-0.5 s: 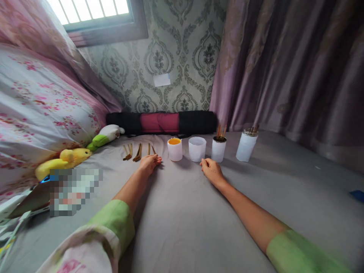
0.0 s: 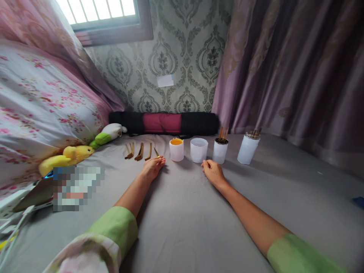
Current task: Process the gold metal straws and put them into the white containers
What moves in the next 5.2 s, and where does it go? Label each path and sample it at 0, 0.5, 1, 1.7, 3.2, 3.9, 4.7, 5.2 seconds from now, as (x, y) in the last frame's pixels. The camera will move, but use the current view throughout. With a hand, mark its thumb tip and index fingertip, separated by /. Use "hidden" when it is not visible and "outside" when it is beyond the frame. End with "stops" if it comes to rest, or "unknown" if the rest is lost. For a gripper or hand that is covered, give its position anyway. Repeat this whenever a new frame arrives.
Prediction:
gold metal straw: (158, 155) (161, 158) (160, 156) (170, 146) (198, 160) (199, 163) stops
left hand: (162, 160)/(162, 156) (167, 163)/(167, 160) (168, 162)/(169, 159) (174, 165)/(177, 161) (180, 173)/(183, 171) (180, 172)/(184, 172) (181, 175)/(187, 172) (186, 174)/(188, 172)
right hand: (204, 161)/(201, 166) (203, 161)/(201, 167) (203, 161)/(202, 167) (201, 161)/(200, 167) (192, 165)/(191, 164) (194, 165)/(192, 165) (196, 164)/(195, 165) (196, 163)/(195, 164)

